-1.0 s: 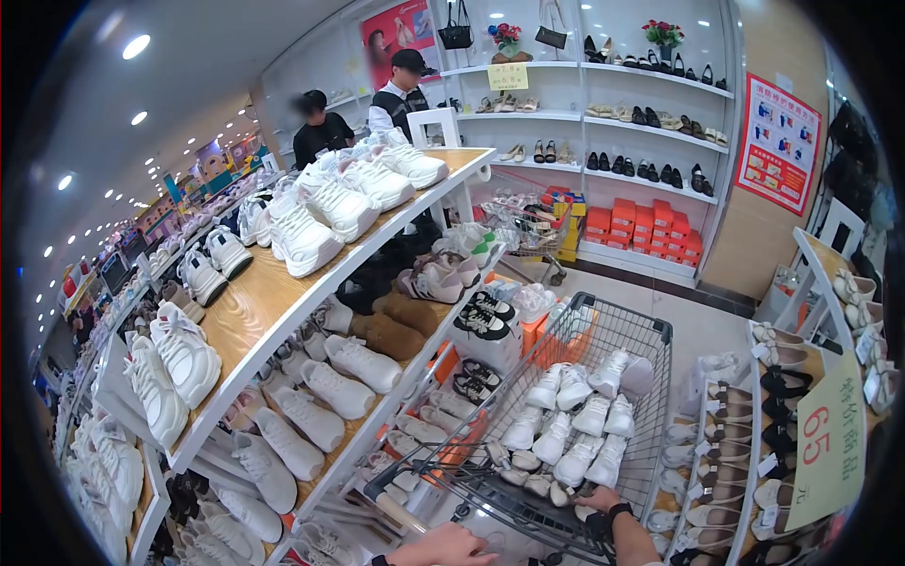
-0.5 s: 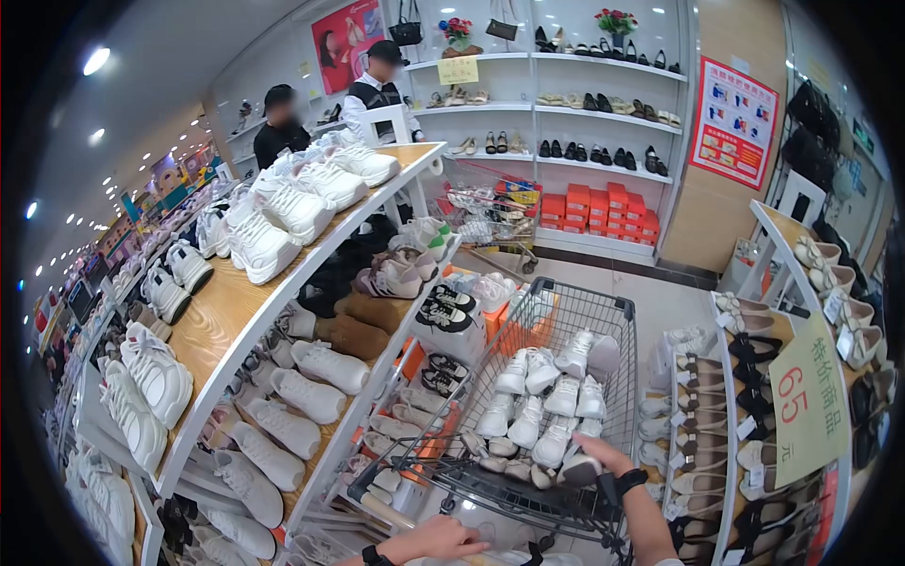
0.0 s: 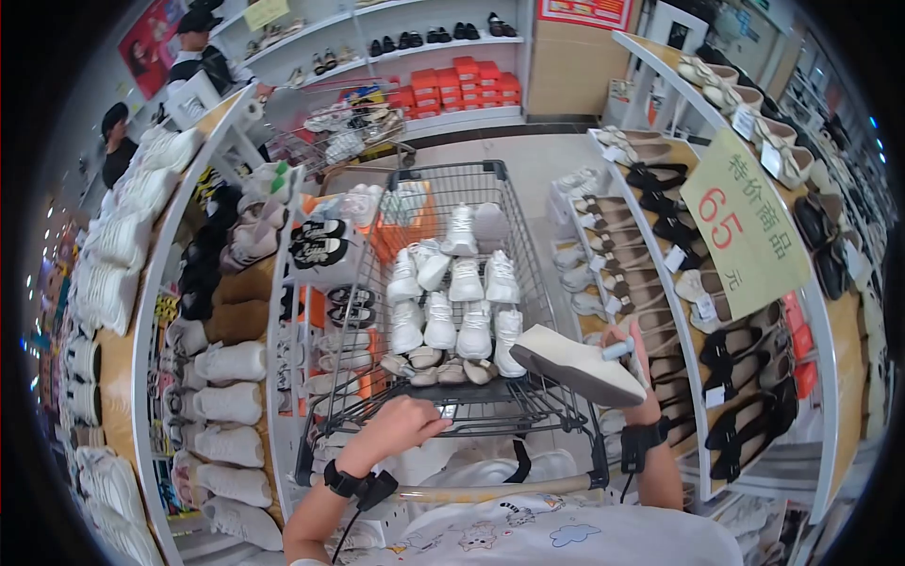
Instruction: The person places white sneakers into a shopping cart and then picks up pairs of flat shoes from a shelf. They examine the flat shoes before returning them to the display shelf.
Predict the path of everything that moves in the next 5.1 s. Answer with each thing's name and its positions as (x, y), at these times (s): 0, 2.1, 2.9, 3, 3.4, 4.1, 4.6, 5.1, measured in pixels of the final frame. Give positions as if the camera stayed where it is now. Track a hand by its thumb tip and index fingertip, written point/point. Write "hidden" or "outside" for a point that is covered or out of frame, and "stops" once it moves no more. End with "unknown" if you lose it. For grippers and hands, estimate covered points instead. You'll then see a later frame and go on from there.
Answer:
cream flat with brown bow and hang tag: (580, 366) (547, 391) (535, 428) (529, 406) (465, 392) (478, 401) (483, 419) (485, 429)
cream flat with brown bow: (478, 372) (468, 375) (417, 342) (413, 359) (412, 382) (440, 393) (444, 398) (447, 399)
left hand: (449, 425)/(434, 423) (478, 358)/(469, 364) (440, 416)/(431, 379) (436, 436)/(426, 401) (432, 458)/(423, 429) (433, 479)/(435, 448) (430, 482)/(437, 456) (428, 480)/(440, 459)
right hand: (636, 321)/(610, 346) (594, 409)/(570, 413) (521, 466)/(520, 432) (513, 469)/(503, 439) (482, 459)/(444, 419) (483, 472)/(450, 421) (479, 490)/(452, 442) (477, 492)/(468, 435)

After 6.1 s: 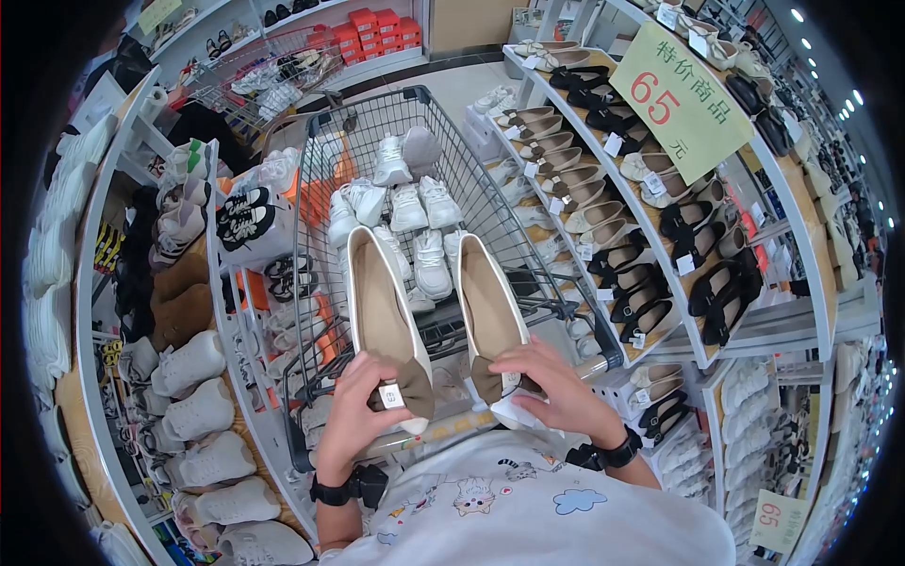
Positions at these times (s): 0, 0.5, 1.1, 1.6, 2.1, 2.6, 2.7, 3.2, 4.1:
cream flat with brown bow and hang tag: (493, 325) (515, 328) (509, 341) (507, 344) (509, 339) (516, 330) (518, 330) (607, 284) (822, 230)
cream flat with brown bow: (386, 325) (441, 346) (446, 351) (446, 351) (447, 349) (448, 342) (447, 340) (550, 270) (804, 190)
left hand: (413, 415)/(394, 381) (460, 448)/(456, 412) (467, 452)/(460, 416) (469, 454)/(460, 416) (474, 447)/(464, 420) (465, 443)/(466, 415) (466, 443)/(468, 414) (543, 408)/(563, 369) (809, 211)/(815, 201)
right hand: (516, 401)/(497, 367) (535, 417)/(512, 414) (539, 428)/(513, 430) (536, 427)/(514, 418) (534, 427)/(515, 418) (534, 428)/(519, 426) (537, 427)/(522, 426) (613, 394)/(612, 402) (833, 258)/(840, 249)

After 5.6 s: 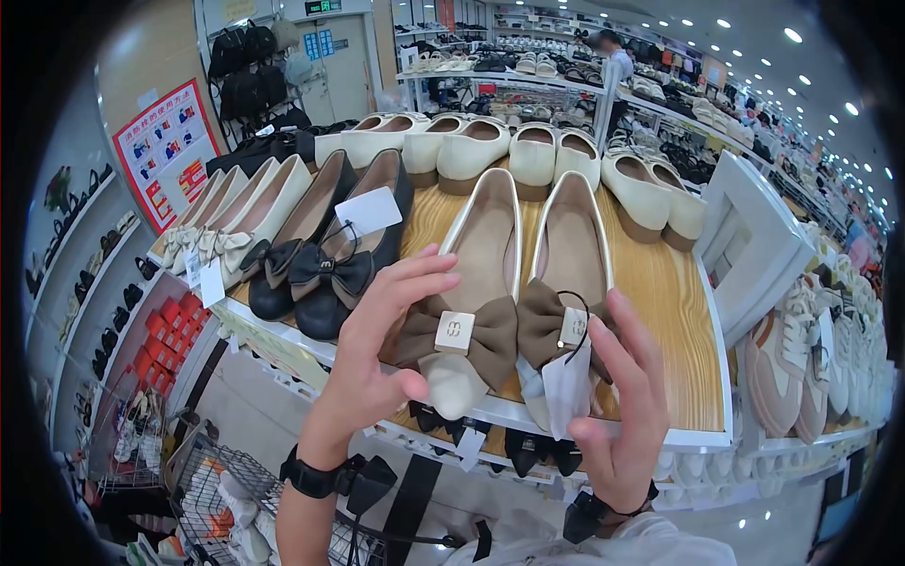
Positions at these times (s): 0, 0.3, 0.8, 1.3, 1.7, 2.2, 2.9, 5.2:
gray wire shopping cart: (243, 516) (243, 516) (243, 516) (243, 516) outside outside outside (218, 526)
left hand: (443, 406)/(450, 281) (452, 377)/(438, 289) (307, 525)/(298, 521) outside outside outside outside outside
right hand: (552, 422)/(594, 324) (545, 415)/(590, 326) (589, 403)/(661, 327) outside outside outside outside outside

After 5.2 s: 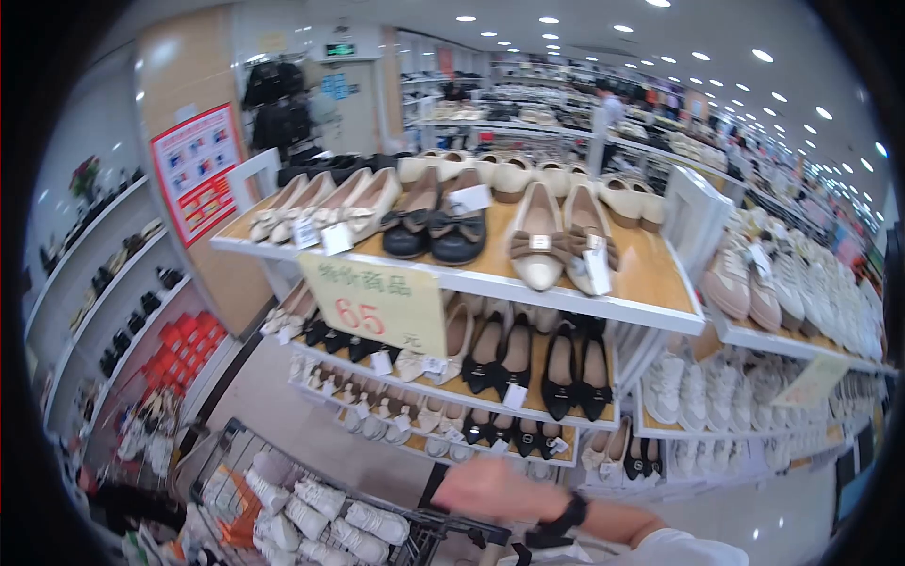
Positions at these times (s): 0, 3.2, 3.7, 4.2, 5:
gray wire shopping cart: (318, 516) (318, 516) (318, 516) (318, 516) (300, 549)

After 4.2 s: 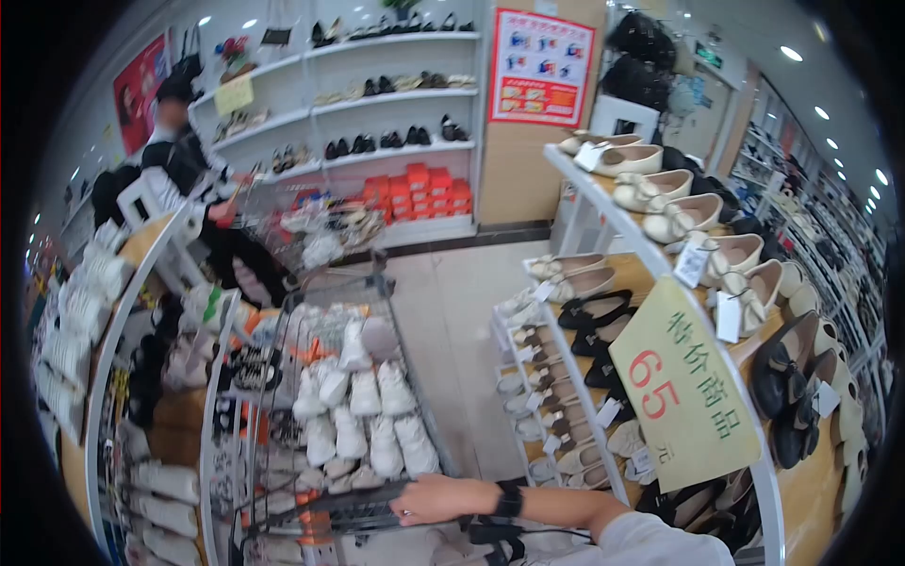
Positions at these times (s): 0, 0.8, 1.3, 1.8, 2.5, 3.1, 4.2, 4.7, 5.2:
beige buckle flat with hang tag: (370, 490) (370, 490) (370, 490) (381, 509) stops
beige buckle flat: hidden (324, 517) (324, 517) hidden hidden hidden (361, 516) stops
gray wire shopping cart: (346, 424) (372, 450) (378, 466) stops
left hand: outside outside (350, 502)/(349, 501) (388, 506)/(380, 506) (398, 521)/(386, 501) (389, 506)/(380, 497) (382, 504)/(372, 498) (362, 493)/(363, 488) (378, 489)/(367, 499)
right hand: (406, 525)/(409, 514) outside outside outside outside outside outside stops

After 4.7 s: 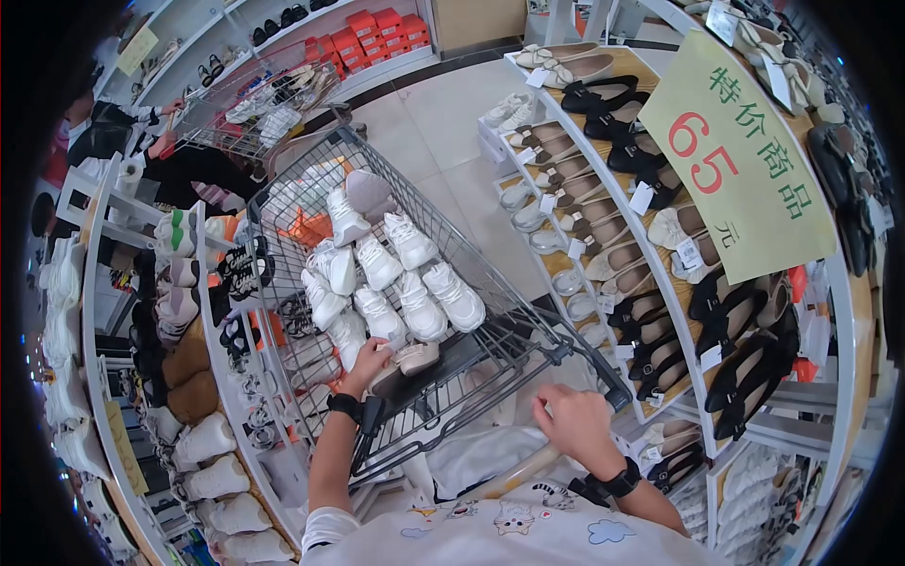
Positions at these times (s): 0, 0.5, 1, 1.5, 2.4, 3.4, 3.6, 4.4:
beige buckle flat with hang tag: (417, 358) (422, 361) (427, 361) (424, 330) (507, 433) (484, 465) (485, 468) hidden
beige buckle flat: (385, 376) (391, 378) (396, 379) (397, 358) (438, 411) (410, 525) (407, 522) hidden
gray wire shopping cart: (399, 304) (399, 305) (403, 304) (403, 297) (385, 342) stops
left hand: (390, 351)/(389, 344) (405, 340)/(397, 356) (416, 343)/(407, 360) (405, 313)/(405, 332) (518, 452)/(489, 439) (465, 486)/(491, 438) (475, 487)/(492, 434) (581, 504)/(645, 463)
right hand: (536, 402)/(550, 404) (539, 398)/(551, 402) (540, 397)/(552, 400) (539, 395)/(552, 398) (521, 480)/(515, 413) (507, 477)/(519, 438) (505, 478)/(520, 439) (660, 514)/(696, 452)

